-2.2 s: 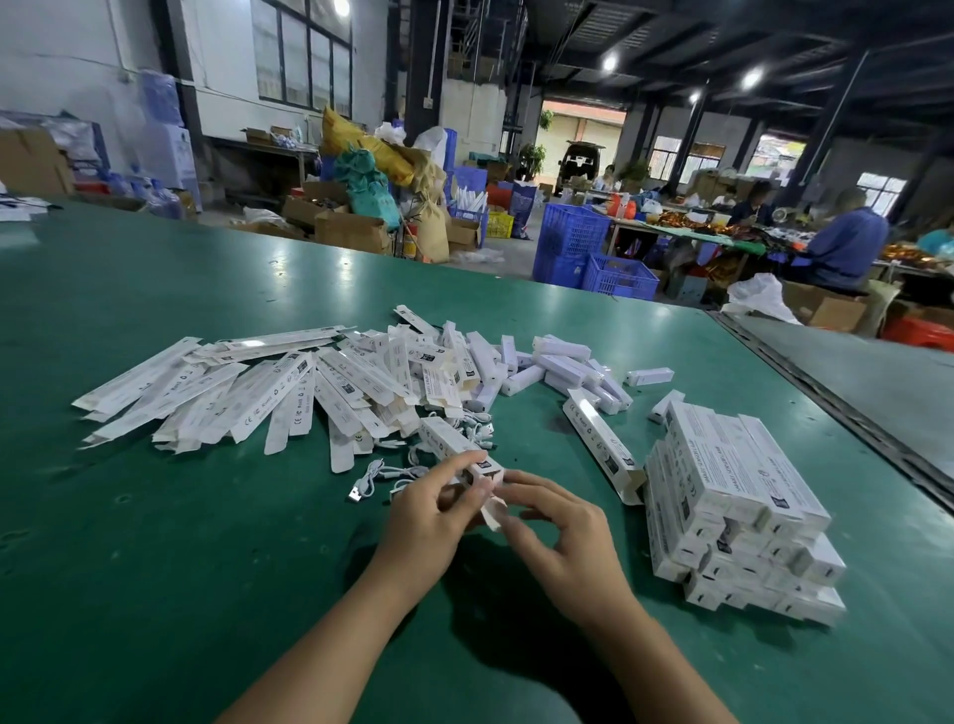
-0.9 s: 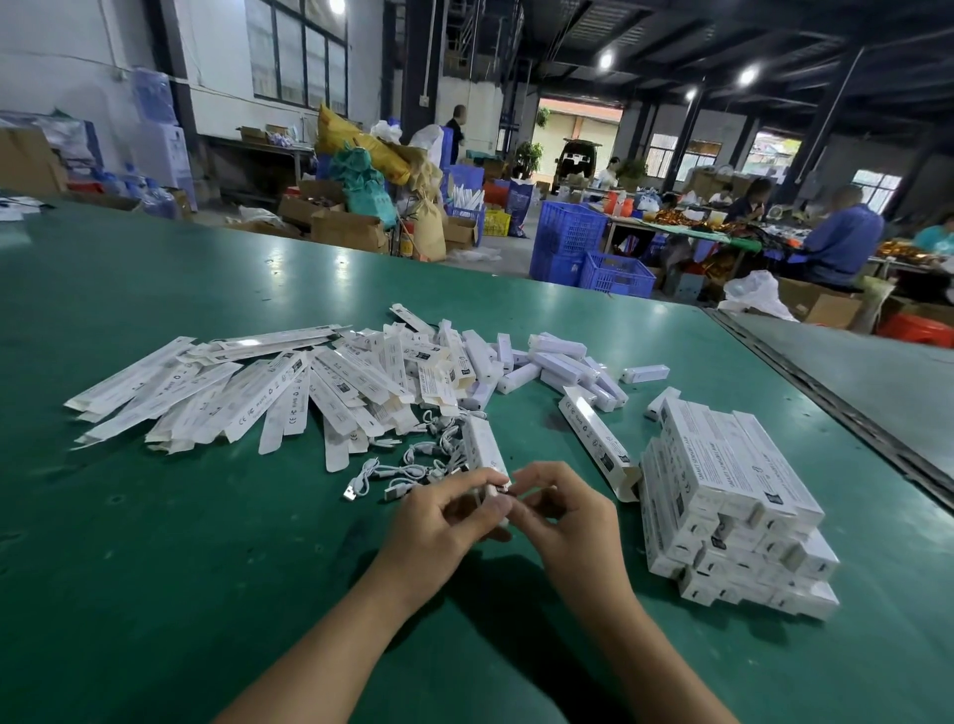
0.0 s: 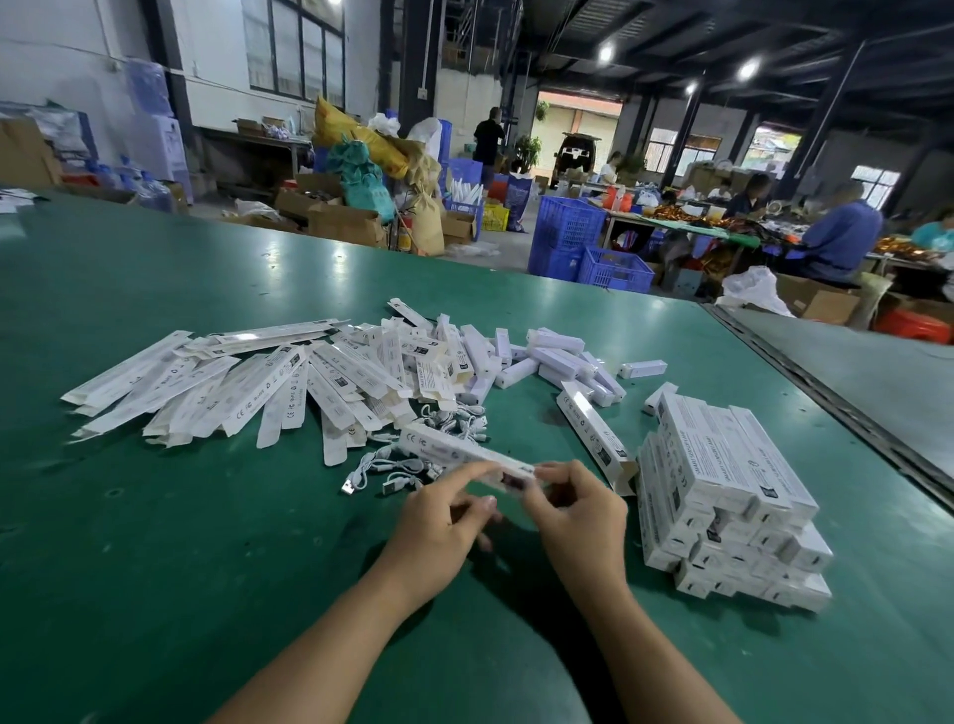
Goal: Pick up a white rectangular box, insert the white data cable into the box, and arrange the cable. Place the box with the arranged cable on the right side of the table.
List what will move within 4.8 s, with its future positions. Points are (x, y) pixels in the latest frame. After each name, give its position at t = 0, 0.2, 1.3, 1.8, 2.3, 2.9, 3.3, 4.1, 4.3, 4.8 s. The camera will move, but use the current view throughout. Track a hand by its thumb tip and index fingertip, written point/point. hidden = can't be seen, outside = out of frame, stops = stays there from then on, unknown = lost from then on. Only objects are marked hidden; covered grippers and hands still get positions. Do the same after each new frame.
white rectangular box: (468, 455) (521, 437) (629, 441) stops
white rectangular box: (328, 397) (328, 397) (328, 397) (328, 397) (350, 409) (346, 406) (331, 400) (446, 461) (435, 472) (461, 433)
left hand: (492, 499)/(506, 463) (489, 499)/(501, 481) (405, 443)/(400, 416) (383, 432)/(367, 420) (366, 427)/(365, 428) (363, 439)/(354, 430) (366, 430)/(367, 408) (420, 427)/(409, 418) (412, 434)/(422, 419) (458, 465)/(420, 413)
right hand: (523, 486)/(530, 486) (565, 467)/(576, 458) (557, 465)/(546, 461) (555, 466)/(545, 462) (557, 466)/(543, 462) (556, 467)/(545, 463) (553, 468)/(540, 464) (476, 505)/(463, 475) (469, 518)/(465, 495) (476, 482)/(479, 450)

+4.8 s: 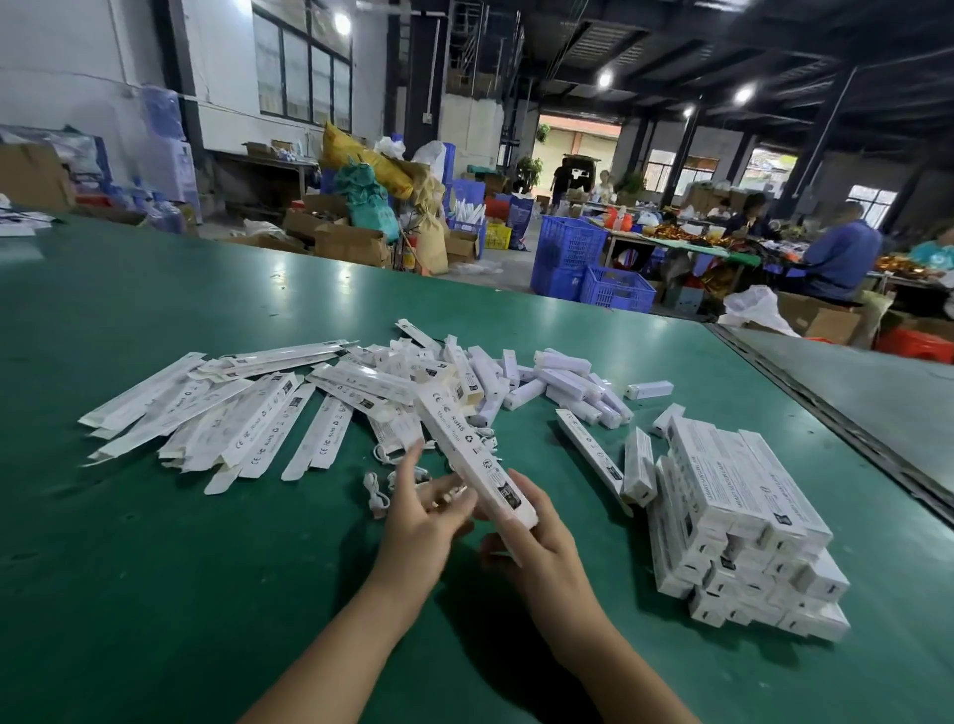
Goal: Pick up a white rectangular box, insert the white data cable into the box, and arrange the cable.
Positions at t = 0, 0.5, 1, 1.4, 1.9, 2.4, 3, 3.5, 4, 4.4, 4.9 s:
white rectangular box: (475, 458) (457, 451) (460, 463) (455, 459) (457, 456) (471, 461) (460, 480) (383, 454) (364, 449) (353, 455) (375, 452)
small white plastic bar: hidden hidden hidden hidden hidden hidden hidden hidden (511, 395) (505, 469) (500, 496)
left hand: (470, 489)/(433, 437) (499, 537)/(491, 450) (504, 528)/(489, 456) (481, 504)/(478, 449) (478, 500)/(488, 462) (486, 525)/(503, 488) (495, 525)/(500, 507) (433, 456)/(429, 464) (405, 444)/(404, 454) (397, 444)/(396, 456) (423, 459)/(424, 465)
right hand: (490, 508)/(492, 474) (505, 519)/(497, 477) (508, 530)/(510, 514) (501, 553)/(486, 499) (503, 525)/(501, 514) (496, 529)/(505, 507) (472, 553)/(473, 512) (477, 425)/(476, 417) (512, 413)/(509, 412) (523, 502)/(512, 481) (525, 512)/(505, 495)

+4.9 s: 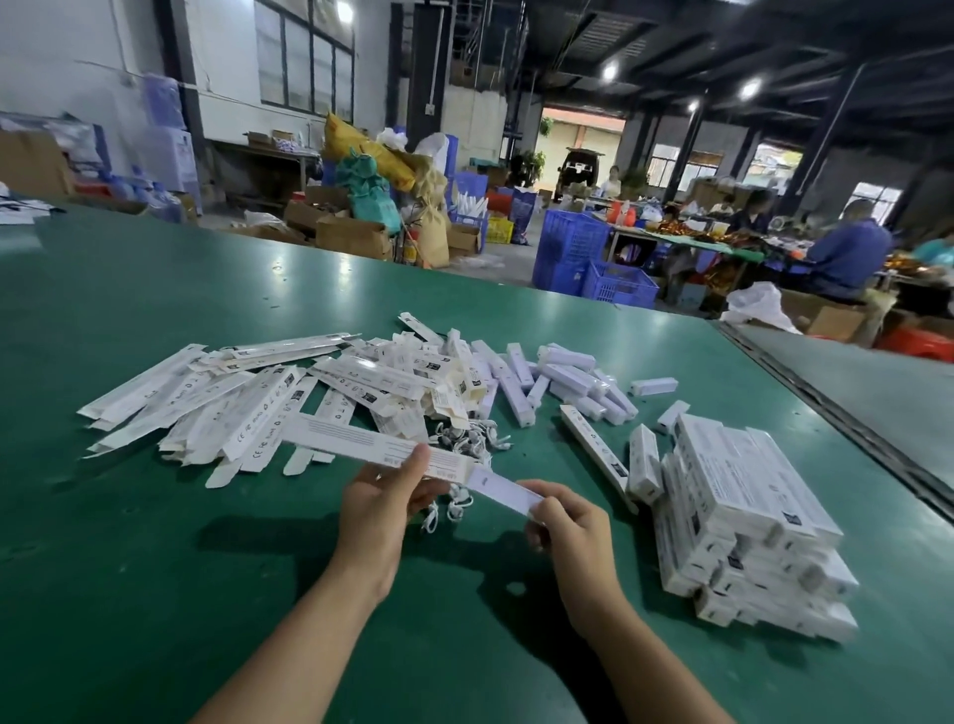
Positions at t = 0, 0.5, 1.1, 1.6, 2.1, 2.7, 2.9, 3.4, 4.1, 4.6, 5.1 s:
white rectangular box: (380, 448) (422, 478) (346, 454) (341, 455) (350, 456) (384, 458) (389, 460) (390, 459) (398, 459) (402, 461) (406, 455)
coiled white data cable: hidden hidden hidden (494, 543) (490, 552) (492, 537) (485, 543) (490, 538) (501, 492) (500, 498) (489, 504)
left hand: (428, 455)/(428, 461) (487, 483)/(485, 474) (402, 441)/(396, 461) (397, 442)/(391, 466) (405, 443)/(395, 469) (434, 455)/(424, 481) (441, 462)/(432, 480) (444, 465)/(433, 485) (456, 466)/(452, 476) stops
right hand: (531, 509)/(511, 492) (518, 474)/(506, 504) (456, 537)/(442, 520) (475, 564)/(471, 521) (484, 552)/(470, 521) (491, 543)/(473, 529) (480, 535)/(475, 527) (492, 537)/(505, 554) (500, 508)/(500, 479) (492, 509)/(501, 489) (496, 513)/(503, 488)

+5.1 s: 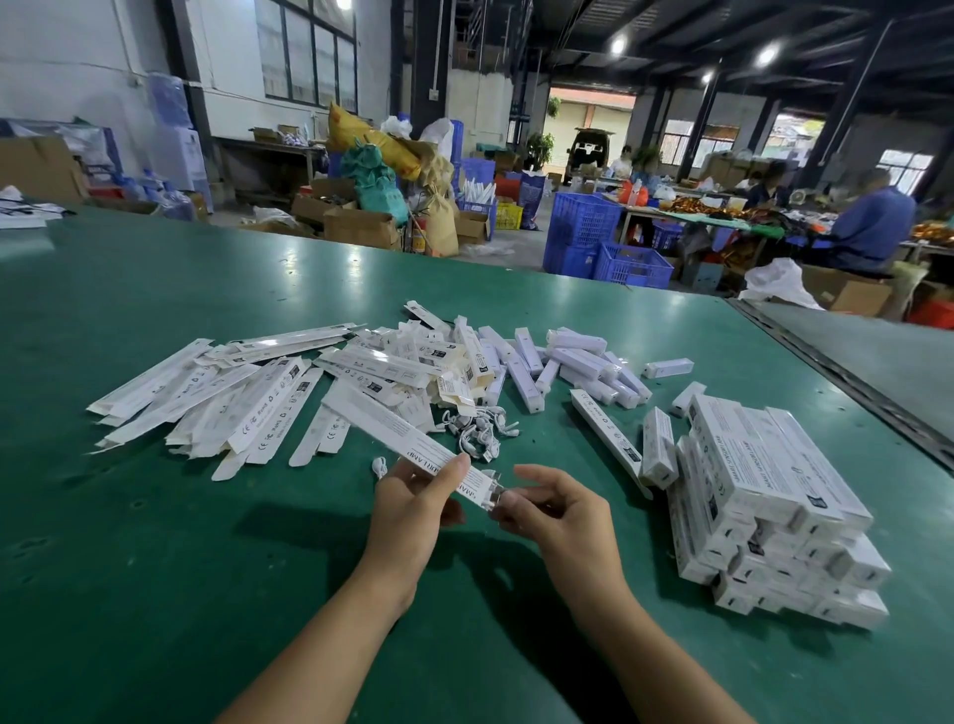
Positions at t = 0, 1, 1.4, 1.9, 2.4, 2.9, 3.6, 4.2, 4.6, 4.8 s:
white rectangular box: (410, 443) (432, 438) (447, 438) (481, 442) (481, 453) (478, 459) (488, 460) (494, 465) (487, 458) (476, 433)
left hand: (463, 459)/(462, 469) (476, 462)/(475, 465) (471, 466)/(427, 414) (513, 485)/(501, 434) (488, 469)/(497, 463) (469, 457)/(493, 449) (475, 461)/(505, 451) (486, 464)/(513, 466) (509, 484)/(524, 469) (496, 472)/(524, 461)
right hand: (503, 500)/(510, 475) (496, 503)/(495, 486) (495, 507)/(507, 521) (488, 501)/(505, 523) (479, 515)/(490, 507) (476, 519)/(481, 497) (498, 495)/(498, 482) (497, 499)/(508, 485) (502, 499)/(504, 493) (494, 496)/(512, 491)

